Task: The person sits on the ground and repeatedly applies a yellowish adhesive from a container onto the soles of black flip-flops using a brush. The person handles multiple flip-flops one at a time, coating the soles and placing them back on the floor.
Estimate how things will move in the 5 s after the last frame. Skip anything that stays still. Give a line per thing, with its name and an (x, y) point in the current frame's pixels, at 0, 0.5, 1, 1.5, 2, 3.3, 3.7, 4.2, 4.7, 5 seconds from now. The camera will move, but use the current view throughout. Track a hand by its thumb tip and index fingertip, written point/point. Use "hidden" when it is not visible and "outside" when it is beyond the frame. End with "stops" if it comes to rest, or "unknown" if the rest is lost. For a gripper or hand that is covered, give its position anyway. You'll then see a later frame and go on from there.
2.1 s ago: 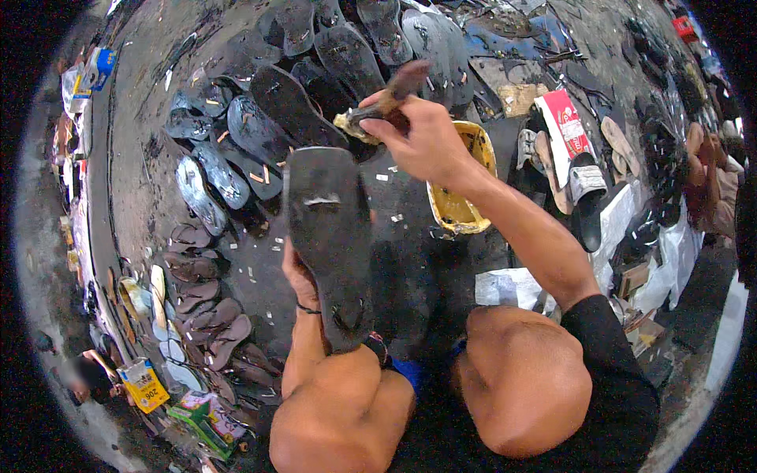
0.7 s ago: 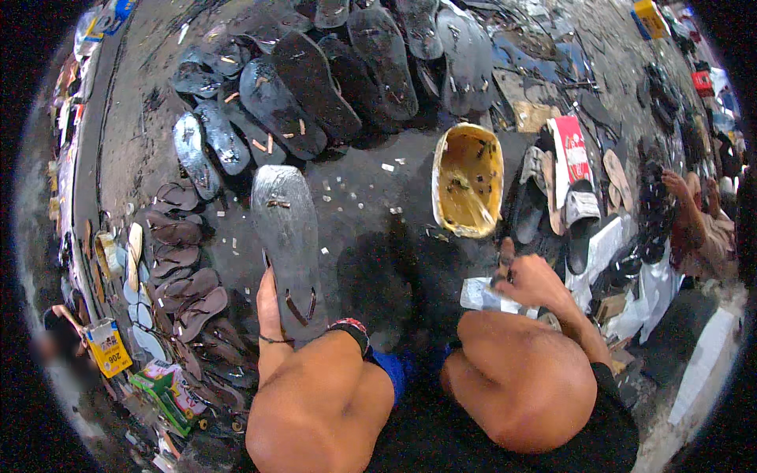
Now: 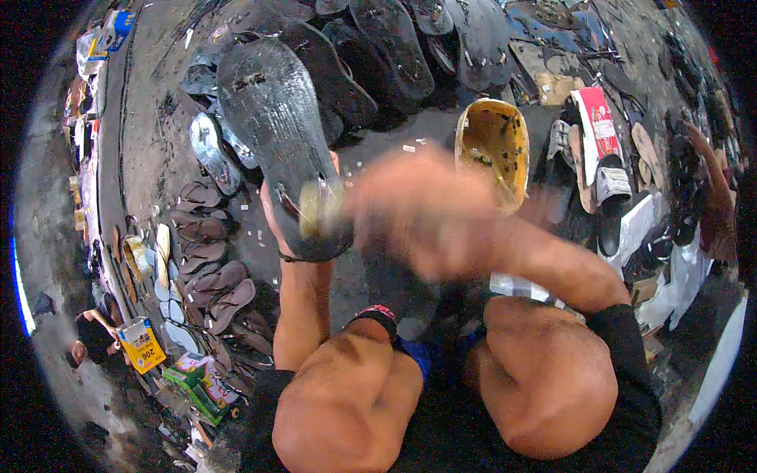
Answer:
wooden-handled glue brush: (396, 208) (376, 351) (413, 196) (529, 161) (571, 141) (332, 110) (387, 89) (510, 132) (500, 133) (381, 142)
dark flip-flop: (284, 148) (318, 133) (248, 129) (178, 142) stops
dark flip-flop: (199, 195) (199, 195) (199, 195) (199, 195) (266, 218) (349, 230) (324, 207) (325, 236) (313, 167) (346, 145)
left hand: (266, 172)/(296, 148) (292, 146)/(337, 132) (236, 153)/(249, 128) (189, 160)/(191, 163) (288, 240)/(269, 226) (300, 191)/(339, 164) (269, 200)/(295, 170) (312, 247)/(341, 238) (284, 179)/(308, 173) (296, 169)/(328, 151)
right hand: (376, 248)/(344, 222) (376, 301)/(343, 295) (395, 229)/(381, 209) (505, 173)/(503, 162) (534, 146)/(545, 138) (347, 145)/(343, 119) (370, 130)/(363, 113) (501, 145)/(505, 135) (485, 140)/(471, 130) (366, 184)/(352, 157)

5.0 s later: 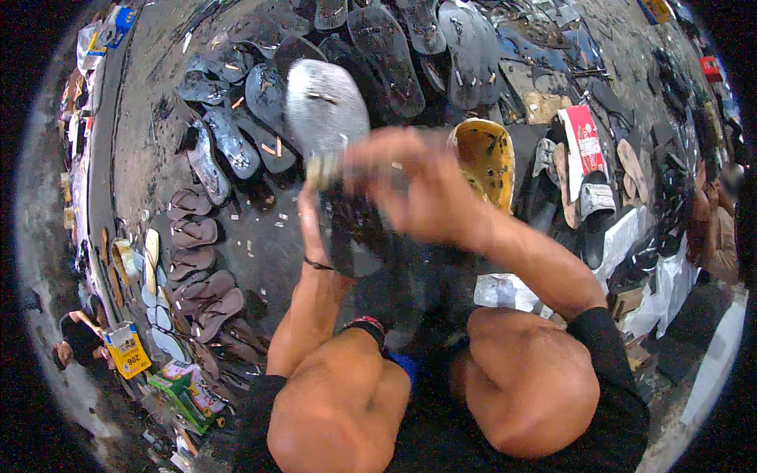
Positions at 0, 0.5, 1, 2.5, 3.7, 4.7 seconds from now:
wooden-handled glue brush: (376, 161) (337, 233) (374, 315) (537, 194) (572, 200) (579, 251)
dark flip-flop: (337, 160) (322, 137) (296, 155) (270, 25) stops
dark flip-flop: hidden hidden hidden (175, 212) (314, 318) (326, 304)
dark flip-flop: hidden hidden hidden (181, 238) (282, 359) (284, 349)
left hand: (288, 182)/(320, 166) (286, 179)/(316, 160) (283, 187)/(309, 163) (239, 275)/(220, 256) (302, 351)/(310, 333) (121, 274)/(105, 276)
right hand: (360, 201)/(347, 174) (354, 231)/(317, 217) (370, 297)/(332, 286) (514, 204)/(515, 192) (554, 209)/(557, 197) (518, 293)/(518, 270)

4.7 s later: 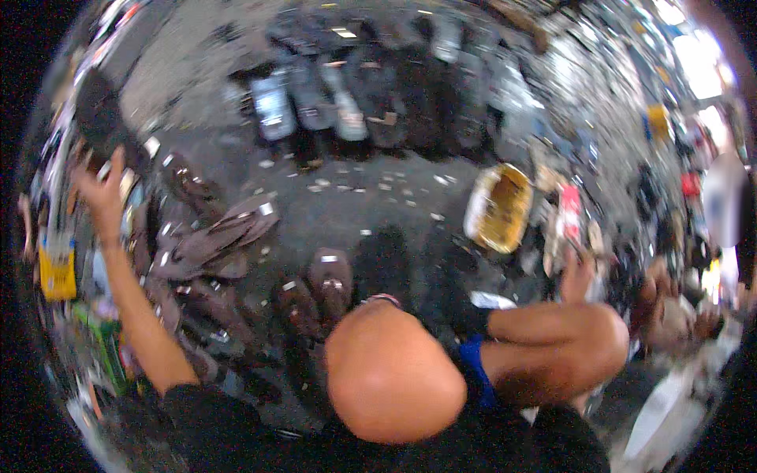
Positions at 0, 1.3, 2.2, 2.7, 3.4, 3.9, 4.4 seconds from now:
wooden-handled glue brush: (585, 252) (467, 204) (479, 170) (544, 209) (480, 225) (486, 141) (459, 230)
dark flip-flop: (106, 118) (403, 191) (379, 177) (350, 233) (392, 128) (445, 173) (385, 125)
left hand: (122, 155)/(99, 147) (386, 153)/(405, 155) (357, 144)/(378, 135) (322, 225)/(341, 221) (374, 133)/(404, 135) (418, 146)/(444, 151) (365, 117)/(392, 113)
right hand: (543, 279)/(542, 265) (468, 188)/(470, 170) (461, 183)/(460, 167) (525, 211)/(529, 205) (465, 224)/(469, 197) (474, 184)/(470, 158) (453, 246)/(448, 219)

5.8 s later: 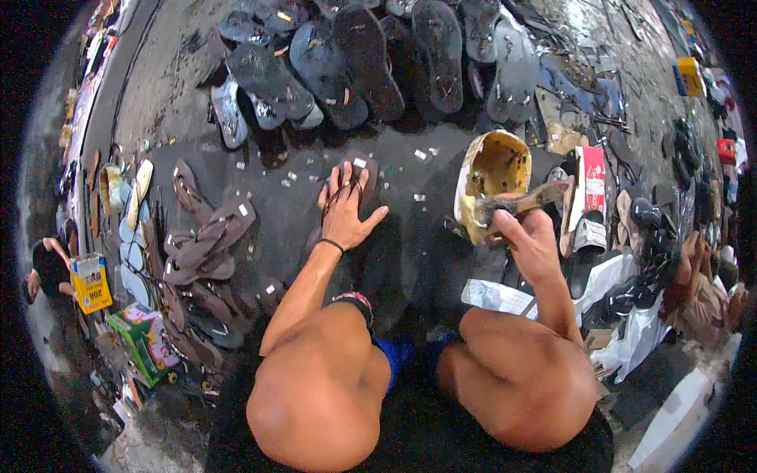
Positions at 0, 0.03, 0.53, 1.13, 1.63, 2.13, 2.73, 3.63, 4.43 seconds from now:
wooden-handled glue brush: (511, 205) (507, 193) (441, 72) (444, 79) (527, 159) (534, 208) (466, 145) (434, 176) (521, 171)
dark flip-flop: (349, 195) (347, 192) (374, 192) (354, 188) (313, 221) (321, 172) (325, 111) (342, 87) (249, 19)
left hand: (375, 210)/(354, 177) (376, 201)/(353, 169) (315, 152)/(348, 135) (297, 151)/(335, 125) (276, 200)/(303, 189) (292, 178)/(316, 175) (288, 127)/(307, 116) (300, 97)/(328, 85) (237, 243)/(222, 207)
right hand: (493, 220)/(487, 209) (487, 207)/(482, 195) (414, 115)/(407, 93) (424, 86)/(426, 68) (493, 165)/(498, 155) (492, 227)/(489, 207) (398, 186)/(396, 159) (399, 206)/(387, 177) (507, 177)/(515, 169)

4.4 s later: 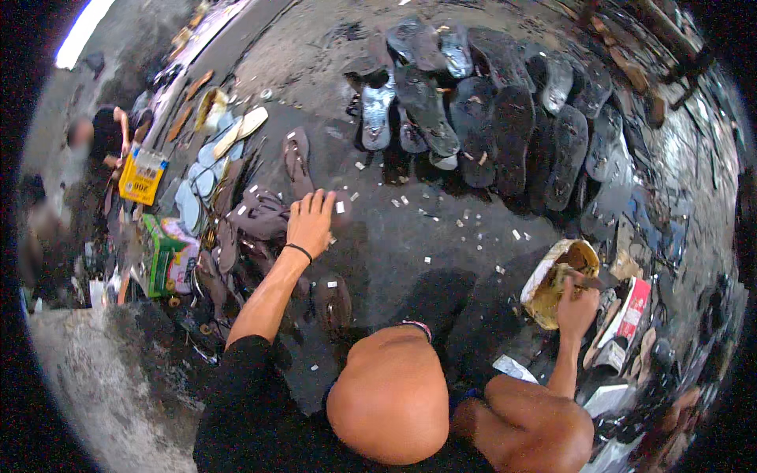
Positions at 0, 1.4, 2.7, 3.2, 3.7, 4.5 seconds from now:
wooden-handled glue brush: (585, 281) (584, 319) (587, 169) (506, 287) (555, 338) (506, 300)
dark flip-flop: (310, 216) (472, 250) (472, 235) (432, 214) (420, 241) (466, 165)
left hand: (323, 234)/(327, 198) (491, 274)/(503, 236) (451, 193)/(474, 192) (420, 174)/(440, 172) (409, 228)/(432, 237) (453, 161)/(479, 172)
right hand: (573, 283)/(582, 278) (574, 318)/(568, 311) (553, 193)/(558, 184) (509, 286)/(513, 271) (554, 338)/(560, 334) (499, 298)/(499, 281)

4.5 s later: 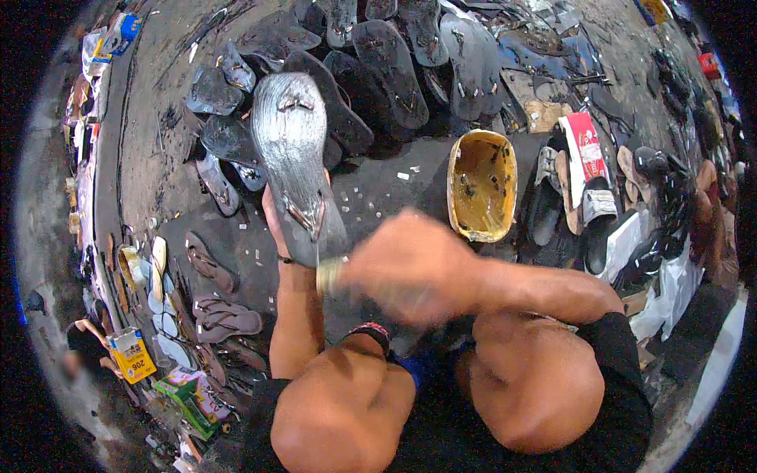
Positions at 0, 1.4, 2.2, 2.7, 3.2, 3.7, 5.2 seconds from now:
wooden-handled glue brush: (384, 284) (529, 189) (521, 230) (411, 157) (397, 190) (420, 121) (393, 241)
dark flip-flop: (298, 166) (240, 67) stops
dark flip-flop: (209, 263) (209, 263) (316, 250) (359, 233) (332, 210) (332, 211) (306, 165)
left hand: (280, 175)/(313, 161) (273, 95)/(291, 86) (342, 266)/(325, 246) (326, 195)/(349, 178) (295, 200)/(338, 174) (289, 209)/(310, 187) (294, 179)/(322, 163)
right hand: (380, 283)/(356, 276) (504, 201)/(505, 190) (518, 231)/(510, 224) (383, 180)/(376, 155) (377, 206)/(368, 187) (384, 165)/(379, 144) (381, 260)/(358, 243)

